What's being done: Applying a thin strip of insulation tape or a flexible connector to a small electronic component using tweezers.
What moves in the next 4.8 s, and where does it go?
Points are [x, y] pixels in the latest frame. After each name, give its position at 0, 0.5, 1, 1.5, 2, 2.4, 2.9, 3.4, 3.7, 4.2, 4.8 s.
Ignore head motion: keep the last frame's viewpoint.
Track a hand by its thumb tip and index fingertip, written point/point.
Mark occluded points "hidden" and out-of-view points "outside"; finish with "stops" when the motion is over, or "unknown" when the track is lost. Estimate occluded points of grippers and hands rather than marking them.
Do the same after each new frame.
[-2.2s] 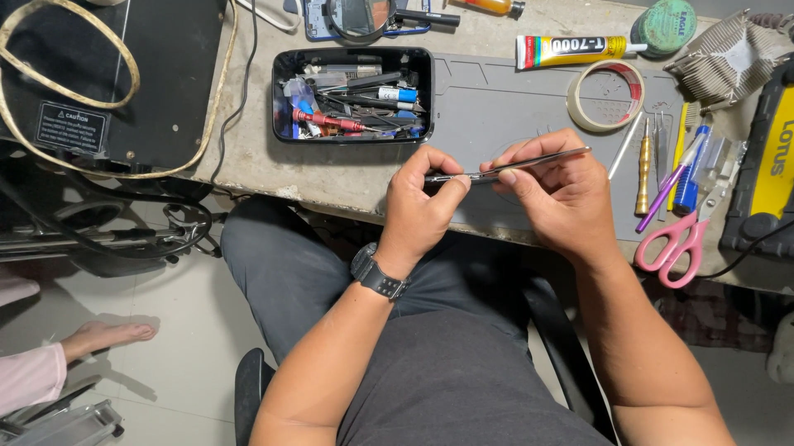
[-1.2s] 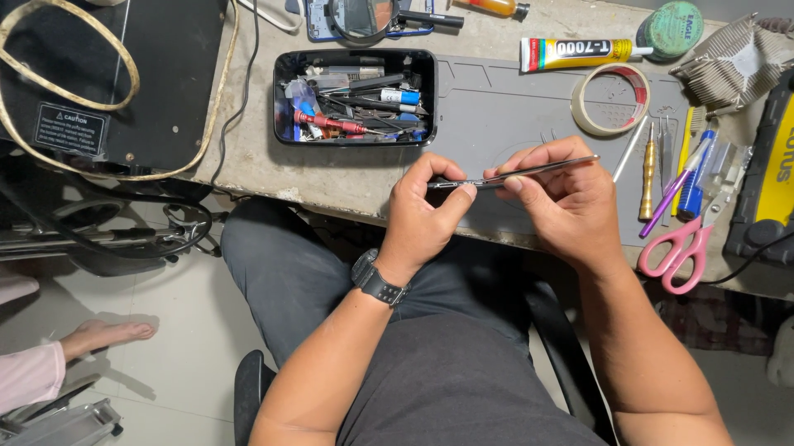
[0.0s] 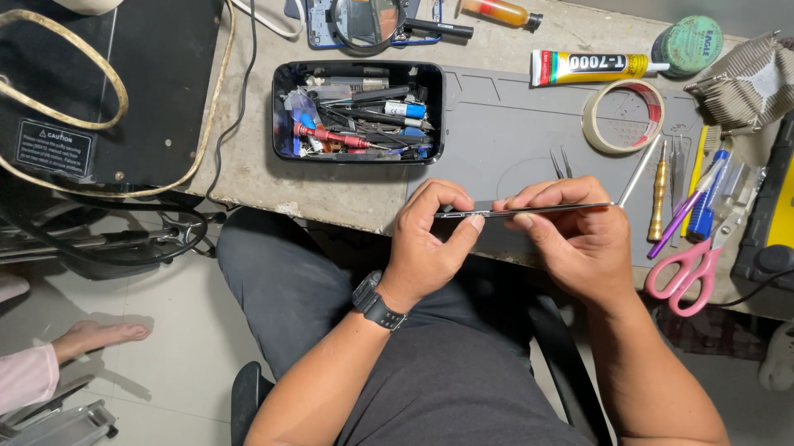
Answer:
thin dark smartphone body: [525, 211] [523, 211] [523, 209] [524, 209] [524, 205] [526, 200] [524, 189] stops
left hand: [477, 215]/[466, 211] [477, 216]/[465, 212] [477, 214]/[466, 210] [476, 215]/[465, 209] [474, 213]/[465, 205] [472, 209]/[464, 201] [471, 200]/[464, 191] stops
right hand: [517, 217]/[534, 207] [515, 216]/[534, 207] [516, 216]/[534, 206] [515, 214]/[534, 204] [518, 210]/[537, 200] [519, 205]/[538, 193] [522, 191]/[538, 178] stops

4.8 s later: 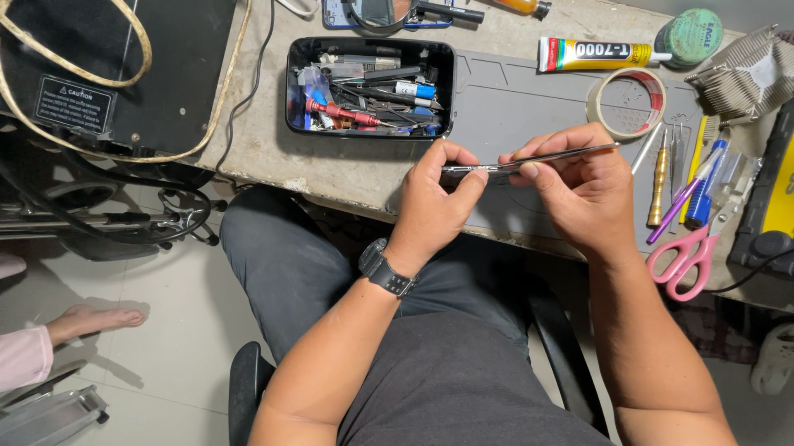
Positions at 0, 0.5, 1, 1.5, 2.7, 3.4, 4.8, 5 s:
right hand: [525, 163]/[542, 150] [527, 165]/[543, 153] [526, 169]/[541, 160] [527, 170]/[541, 161] [530, 171]/[545, 158] [528, 175]/[544, 163] stops

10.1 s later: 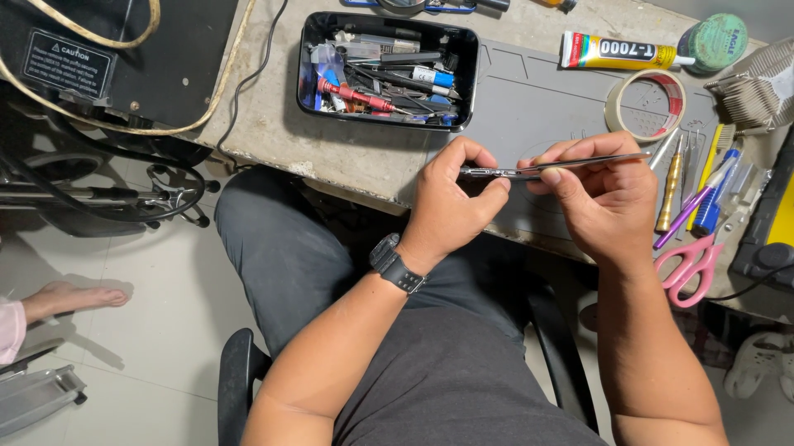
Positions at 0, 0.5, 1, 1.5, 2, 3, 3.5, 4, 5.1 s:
left hand: [500, 180]/[489, 172] [498, 180]/[488, 171] [495, 164]/[490, 171] [500, 166]/[492, 171] [499, 165]/[493, 171] stops

